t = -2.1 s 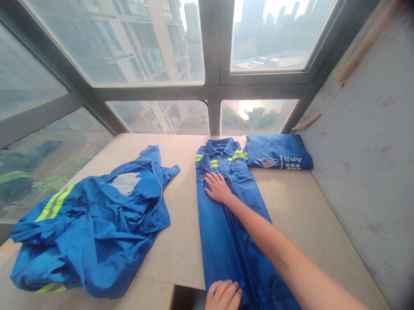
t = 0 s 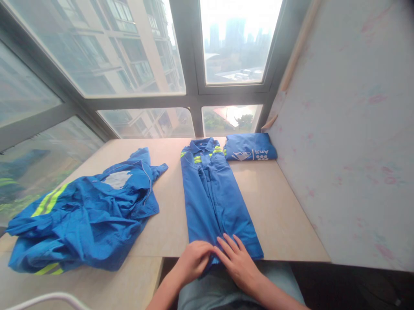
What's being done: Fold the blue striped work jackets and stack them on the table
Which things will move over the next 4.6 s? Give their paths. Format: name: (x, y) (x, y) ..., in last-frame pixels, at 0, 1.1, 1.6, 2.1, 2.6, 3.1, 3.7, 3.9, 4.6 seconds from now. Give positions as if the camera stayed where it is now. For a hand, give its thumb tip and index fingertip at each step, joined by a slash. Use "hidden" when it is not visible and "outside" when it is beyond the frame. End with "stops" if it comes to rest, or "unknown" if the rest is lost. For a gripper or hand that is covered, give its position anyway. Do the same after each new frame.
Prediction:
blue striped work jacket: (213, 198) (215, 200) (215, 203) (211, 195) (212, 197) (212, 195) (214, 210) (215, 212) (217, 212)
left hand: (208, 254)/(218, 254) (199, 168)/(197, 162) (215, 204)/(221, 193) (179, 193)/(186, 198) (190, 199)/(188, 198) (200, 195)/(203, 184) (201, 209)/(203, 196) (201, 213)/(203, 198) (219, 209)/(226, 198)
right hand: (223, 265)/(214, 250) (223, 260)/(220, 255) (225, 261)/(224, 259) (229, 160)/(229, 161) (236, 194)/(237, 189) (223, 191)/(218, 182) (227, 204)/(220, 192) (228, 214)/(221, 200) (220, 244)/(217, 239)

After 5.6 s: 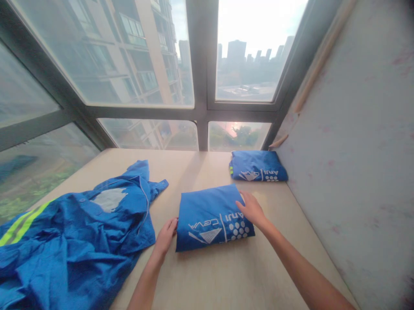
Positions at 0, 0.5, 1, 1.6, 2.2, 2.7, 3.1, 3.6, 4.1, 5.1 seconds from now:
blue striped work jacket: (212, 218) (210, 221) (220, 242) (239, 252) (257, 184) (260, 162) stops
blue striped work jacket: (74, 244) (74, 244) (74, 244) (74, 244) (74, 244) (74, 244) (74, 244) (62, 264) (122, 246) (197, 223)
left hand: (177, 219)/(180, 218) (193, 235)/(193, 220) (195, 254)/(184, 239) (212, 258)/(203, 250) (240, 185)/(232, 178) (225, 194)/(224, 188) (192, 232)/(194, 218) (98, 251)/(99, 249) unknown
right hand: (236, 200)/(235, 193) (232, 219)/(229, 207) (250, 248)/(248, 231) (280, 252)/(280, 245) (297, 179)/(299, 169) (279, 195)/(278, 186) (276, 215)/(273, 207) (277, 223)/(275, 214) (279, 232)/(276, 221) (281, 238)/(277, 227)

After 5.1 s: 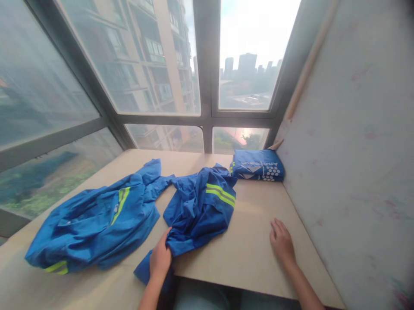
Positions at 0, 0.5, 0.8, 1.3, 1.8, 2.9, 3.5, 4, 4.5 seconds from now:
blue striped work jacket: (197, 211) (225, 207) (213, 212) (197, 220) (198, 221) (199, 221) (212, 229) (214, 227) (213, 217)
left hand: (169, 243)/(172, 229) (221, 206)/(223, 198) unknown
right hand: (272, 231)/(270, 223) (272, 231)/(270, 223) (273, 231)/(270, 223) (273, 232)/(271, 224) (273, 232)/(270, 224) (274, 232)/(271, 224) (275, 234)/(272, 226) (256, 194)/(256, 193) (232, 173)/(233, 173)

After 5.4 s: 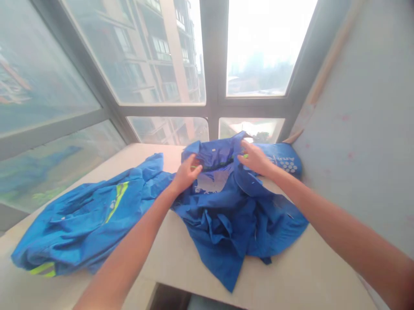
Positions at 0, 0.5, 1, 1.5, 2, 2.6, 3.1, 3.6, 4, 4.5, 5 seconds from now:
blue striped work jacket: (230, 207) (227, 208) (228, 214) (231, 224) (220, 225) (219, 226) (212, 221) (217, 211) (217, 210) (217, 210) (219, 226)
right hand: (240, 155)/(238, 143) (269, 203)/(267, 191) unknown

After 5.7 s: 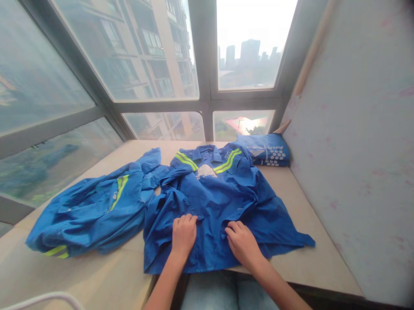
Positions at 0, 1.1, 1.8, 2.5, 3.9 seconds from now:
left hand: (194, 222)/(197, 219) (220, 271)/(226, 260) (224, 253)/(232, 249) (227, 249)/(229, 247) (226, 253)/(229, 253)
right hand: (231, 237)/(225, 235) (239, 260)/(233, 253) (238, 241)/(237, 241) (234, 242)/(230, 243) (235, 251)/(230, 251)

